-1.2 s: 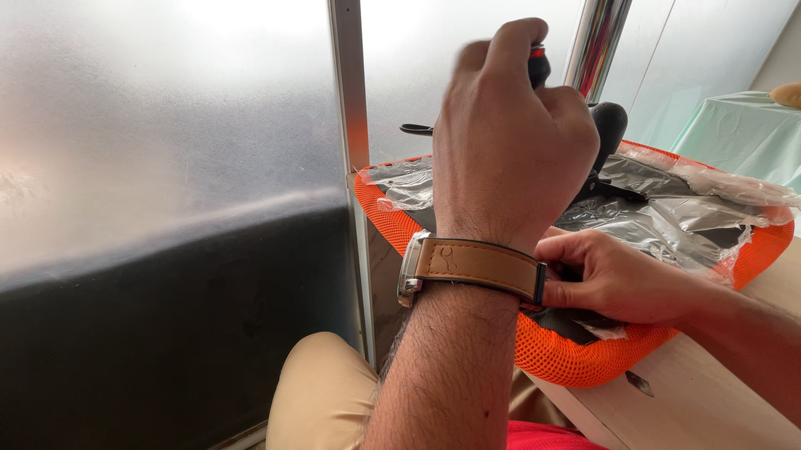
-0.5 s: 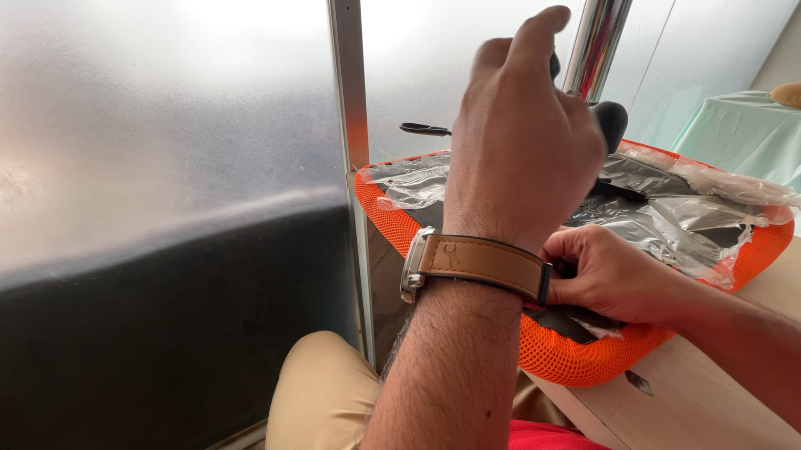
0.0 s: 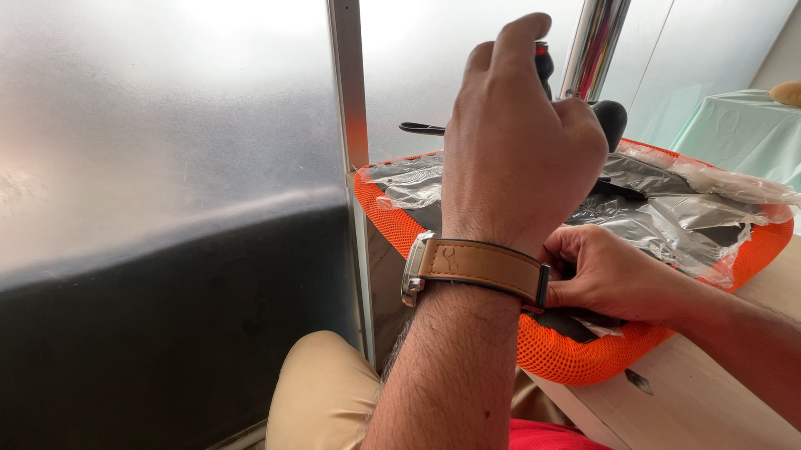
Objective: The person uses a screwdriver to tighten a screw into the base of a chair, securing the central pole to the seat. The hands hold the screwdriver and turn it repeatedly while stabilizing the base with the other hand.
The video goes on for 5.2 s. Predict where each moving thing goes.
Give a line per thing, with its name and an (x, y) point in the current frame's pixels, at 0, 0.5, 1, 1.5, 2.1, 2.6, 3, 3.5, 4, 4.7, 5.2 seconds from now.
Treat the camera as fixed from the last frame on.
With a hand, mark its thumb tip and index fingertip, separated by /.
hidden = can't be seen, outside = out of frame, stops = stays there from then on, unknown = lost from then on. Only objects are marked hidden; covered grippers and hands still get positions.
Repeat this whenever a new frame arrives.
red and black screwdriver: (544, 72) (551, 77) (563, 79) (549, 84) (605, 95) (558, 78) (565, 83) (562, 82) (562, 84) (558, 75) (554, 83)
left hand: (562, 95)/(537, 21) (568, 95)/(548, 11) (571, 112)/(560, 40) (584, 97)/(548, 44) (637, 141)/(597, 43) (574, 108)/(530, 51) (595, 103)/(541, 36) (583, 97)/(555, 50) (586, 98)/(560, 50) (573, 92)/(548, 36) (584, 107)/(550, 44)
right hand: (529, 296)/(530, 279) (528, 302)/(516, 280) (533, 304)/(520, 294) (537, 304)/(527, 299) (527, 305)/(520, 308) (541, 302)/(518, 297) (525, 296)/(514, 291) (530, 300)/(521, 300) (535, 301)/(524, 298) (539, 298)/(517, 285) (537, 297)/(518, 295)

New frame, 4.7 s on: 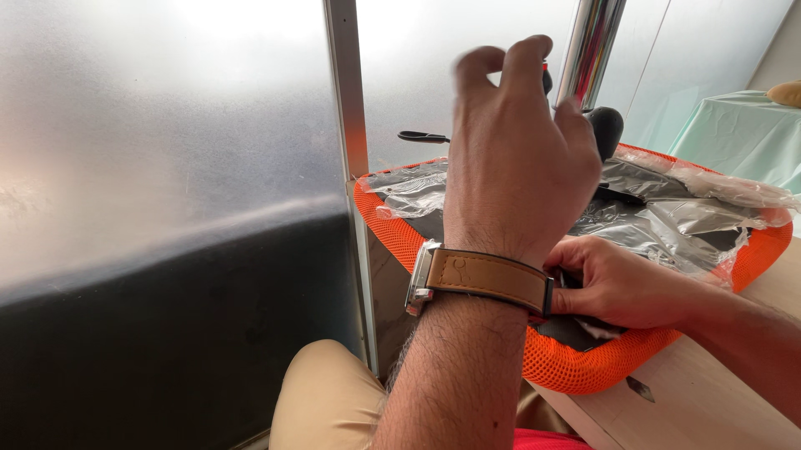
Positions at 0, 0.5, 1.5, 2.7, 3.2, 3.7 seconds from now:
red and black screwdriver: (547, 85) (544, 93) (528, 90) (526, 96) (530, 94) (547, 93)
clear plastic wrap: (653, 233) (653, 233) (653, 233) (624, 257) (621, 264) (621, 264)
left hand: (562, 102)/(536, 47) (573, 115)/(539, 55) (544, 95)/(526, 37) (529, 120)/(519, 35) (559, 108)/(535, 42) (569, 100)/(553, 44)
right hand: (536, 303)/(515, 290) (534, 302)/(516, 300) (531, 306)/(523, 301) (603, 257)/(618, 253) (613, 259)/(594, 233) (536, 299)/(527, 295)

